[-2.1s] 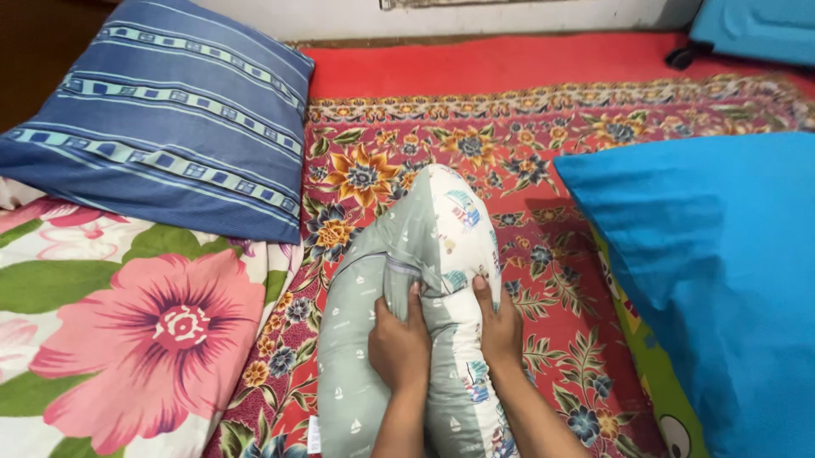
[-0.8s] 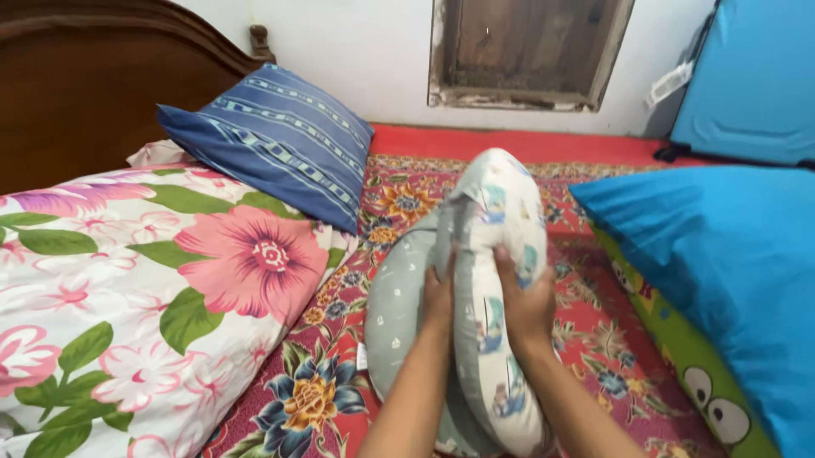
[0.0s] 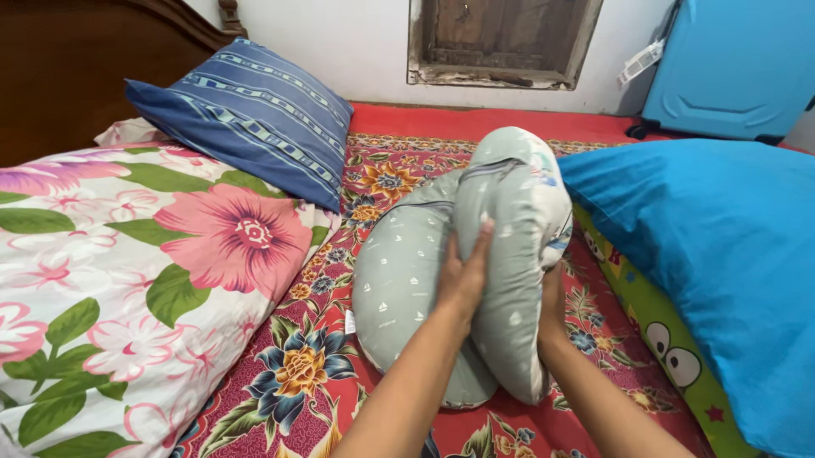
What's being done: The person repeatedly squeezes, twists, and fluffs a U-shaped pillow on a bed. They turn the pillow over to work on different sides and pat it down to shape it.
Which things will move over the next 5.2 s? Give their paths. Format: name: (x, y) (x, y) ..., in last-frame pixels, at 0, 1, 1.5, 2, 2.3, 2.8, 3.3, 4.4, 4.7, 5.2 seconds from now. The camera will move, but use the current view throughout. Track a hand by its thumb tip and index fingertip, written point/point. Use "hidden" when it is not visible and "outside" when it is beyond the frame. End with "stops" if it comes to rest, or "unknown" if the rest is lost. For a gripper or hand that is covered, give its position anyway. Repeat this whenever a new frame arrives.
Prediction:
grey-green and white U-shaped pillow: (469, 267) (477, 266) (488, 277) (479, 282) (502, 275) (470, 285) (482, 295) (481, 279) stops
left hand: (490, 227)/(453, 230) (510, 239)/(481, 240) (537, 283)/(491, 244) (461, 246)/(495, 253) (483, 259)/(498, 267) (510, 281)/(529, 293) (510, 279)/(527, 272) (533, 264)/(519, 255) (521, 240)/(508, 222) (583, 290)/(560, 274)
right hand: (542, 256)/(536, 242) (552, 277)/(571, 275) (613, 253)/(551, 252) (566, 288)/(552, 250) (627, 292)/(612, 239) (524, 256)/(602, 214) (595, 268)/(632, 232) (573, 273)/(586, 252) (546, 318)/(591, 244) (597, 282)/(614, 243)

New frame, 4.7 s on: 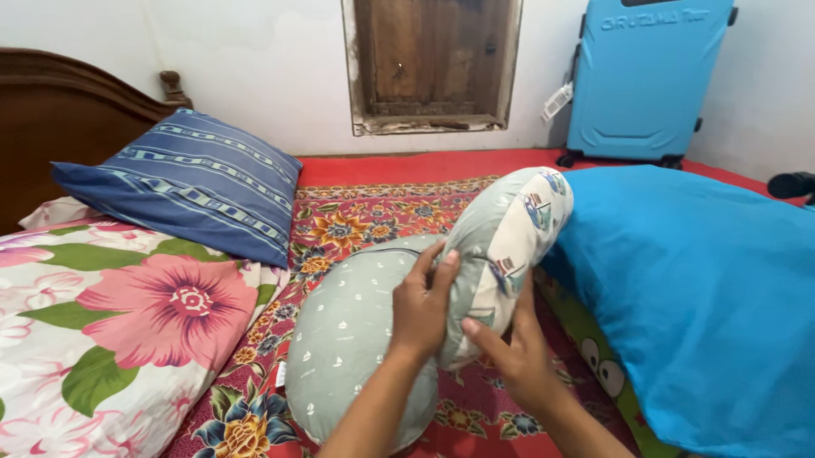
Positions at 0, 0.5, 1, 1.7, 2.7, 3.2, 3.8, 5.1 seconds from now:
grey-green and white U-shaped pillow: (427, 299) (425, 301) (431, 309) (434, 302) (432, 299) (434, 305) (397, 199) (394, 277)
left hand: (451, 262)/(444, 250) (503, 300)/(487, 289) (450, 264)/(459, 278) (485, 302)/(469, 292) (467, 315)/(448, 278) (438, 269)/(441, 270) (406, 272)/(402, 231) (395, 300)/(401, 282)
right hand: (473, 325)/(505, 260) (519, 294)/(528, 260) (499, 311)/(501, 269) (547, 297)/(512, 277) (520, 343)/(500, 316) (497, 317)/(489, 299) (456, 337)/(480, 243) (536, 227)/(455, 228)

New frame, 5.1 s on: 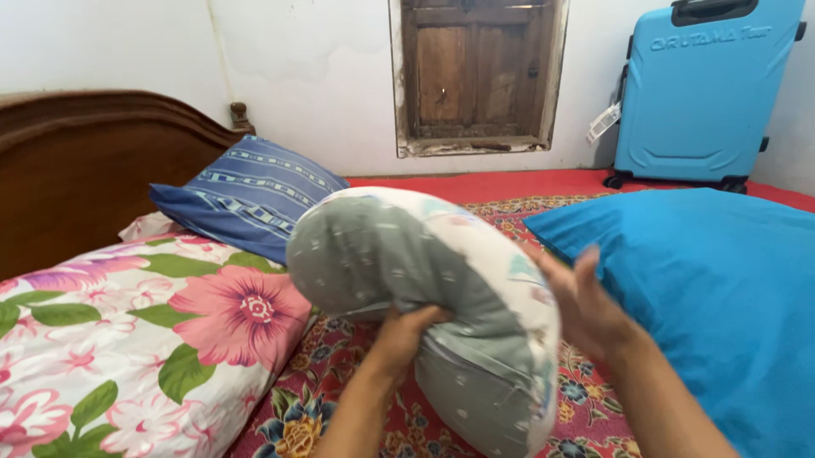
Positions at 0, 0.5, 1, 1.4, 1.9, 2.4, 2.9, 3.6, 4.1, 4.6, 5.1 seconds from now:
grey-green and white U-shaped pillow: (446, 293) (490, 310) (490, 273) (452, 283) (480, 309) (476, 306) (483, 237) (493, 279) (481, 290) (470, 294) (478, 300)
left hand: (446, 314)/(451, 297) (404, 261)/(439, 245) (444, 217)/(455, 228) (450, 284)/(445, 256) (478, 315)/(485, 278) (430, 235)/(477, 250) (449, 197)/(479, 182) (474, 283)/(478, 282) (430, 281)/(475, 291) (402, 261)/(448, 253) (472, 282)/(470, 272)
right hand: (584, 249)/(504, 248) (540, 281)/(514, 273) (533, 243)/(536, 230) (513, 342)/(506, 317) (570, 259)/(521, 271) (512, 304)/(504, 280) (541, 284)/(556, 226) (501, 300)/(560, 249) (463, 294)/(492, 234) (527, 264)/(515, 256) (520, 272)/(518, 266)

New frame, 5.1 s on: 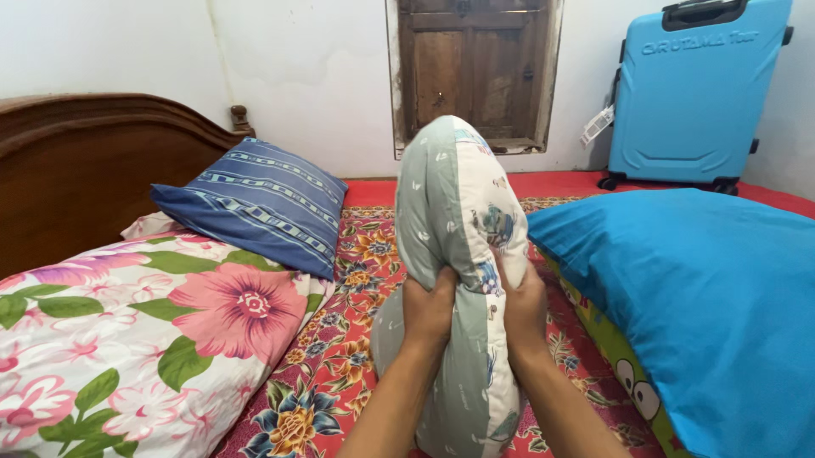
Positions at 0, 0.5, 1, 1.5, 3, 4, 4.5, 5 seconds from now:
grey-green and white U-shaped pillow: (458, 286) (460, 286) (443, 295) (433, 275) (434, 289) (450, 243) (444, 275) (454, 286)
left hand: (452, 269)/(451, 260) (445, 260)/(430, 246) (414, 314)/(407, 304) (436, 273)/(419, 267) (435, 306)/(426, 276) (436, 348)/(426, 305) (388, 237)/(426, 237) (441, 277)/(440, 260)
right hand: (498, 259)/(497, 254) (533, 252)/(520, 265) (503, 298)/(489, 290) (481, 270)/(472, 288) (464, 300)/(467, 285) (507, 294)/(514, 227) (490, 268)/(489, 240) (494, 267)/(508, 260)

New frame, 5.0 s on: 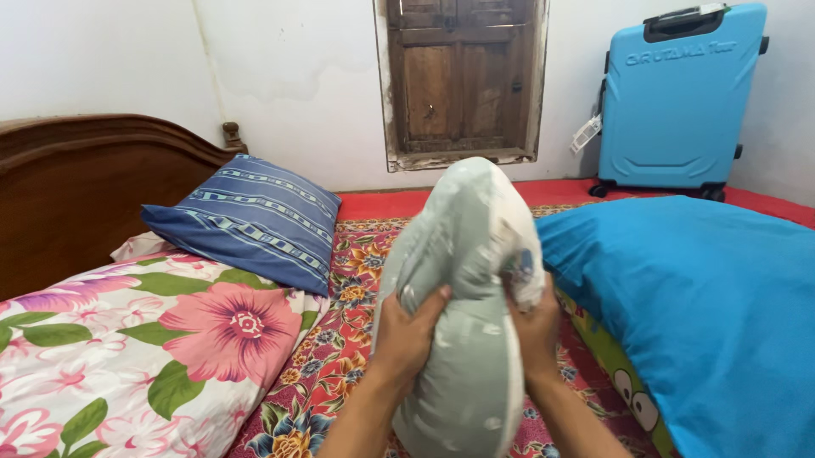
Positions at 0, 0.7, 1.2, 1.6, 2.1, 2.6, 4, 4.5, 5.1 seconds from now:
grey-green and white U-shaped pillow: (458, 303) (444, 272) (446, 292) (458, 305) (473, 316) (495, 316) (498, 333) (501, 341) (499, 349)
left hand: (446, 295)/(444, 276) (432, 321)/(412, 263) (434, 383)/(421, 312) (366, 286)/(433, 268) (455, 298)/(444, 277) (475, 346)/(460, 291) (432, 222)/(444, 201) (454, 213)/(455, 210) (426, 218)/(434, 188)
right hand: (498, 283)/(513, 274) (504, 268)/(490, 213) (506, 317)/(502, 235) (473, 298)/(493, 251) (493, 284)/(498, 269) (567, 264)/(511, 258) (483, 206)/(474, 185) (487, 214)/(486, 209) (451, 239)/(450, 228)

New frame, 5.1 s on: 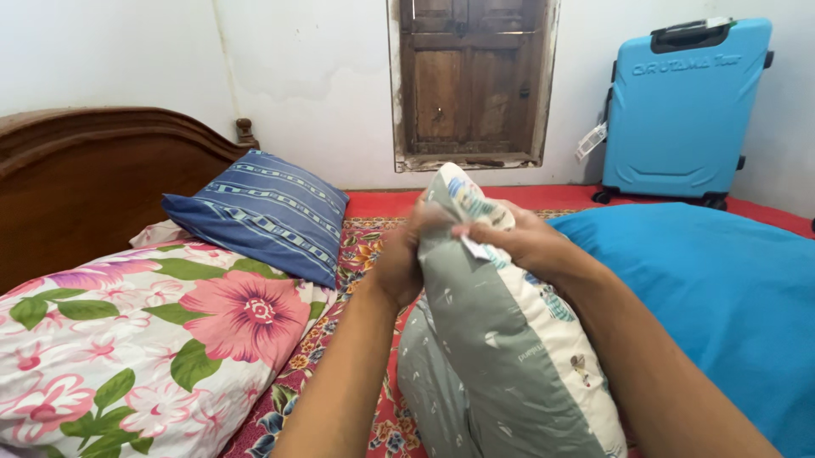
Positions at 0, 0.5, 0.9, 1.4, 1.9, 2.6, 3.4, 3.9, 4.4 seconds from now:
grey-green and white U-shaped pillow: (503, 331) (503, 333) (527, 317) (519, 318) (503, 308) (513, 295) (474, 296) (441, 285) (494, 279)
left hand: (441, 210)/(447, 185) (442, 199)/(450, 208) (475, 265)/(467, 247) (495, 289)/(468, 259) (464, 277)/(484, 274) (487, 296)/(437, 279) (470, 310)/(460, 287) (389, 252)/(408, 254) (500, 315)/(468, 260)
right hand: (463, 230)/(461, 221) (480, 212)/(492, 221) (562, 191)/(521, 207) (543, 216)/(516, 233) (513, 270)/(506, 257) (559, 244)/(554, 266) (507, 279)/(520, 266) (477, 330)/(484, 279) (546, 267)/(553, 253)

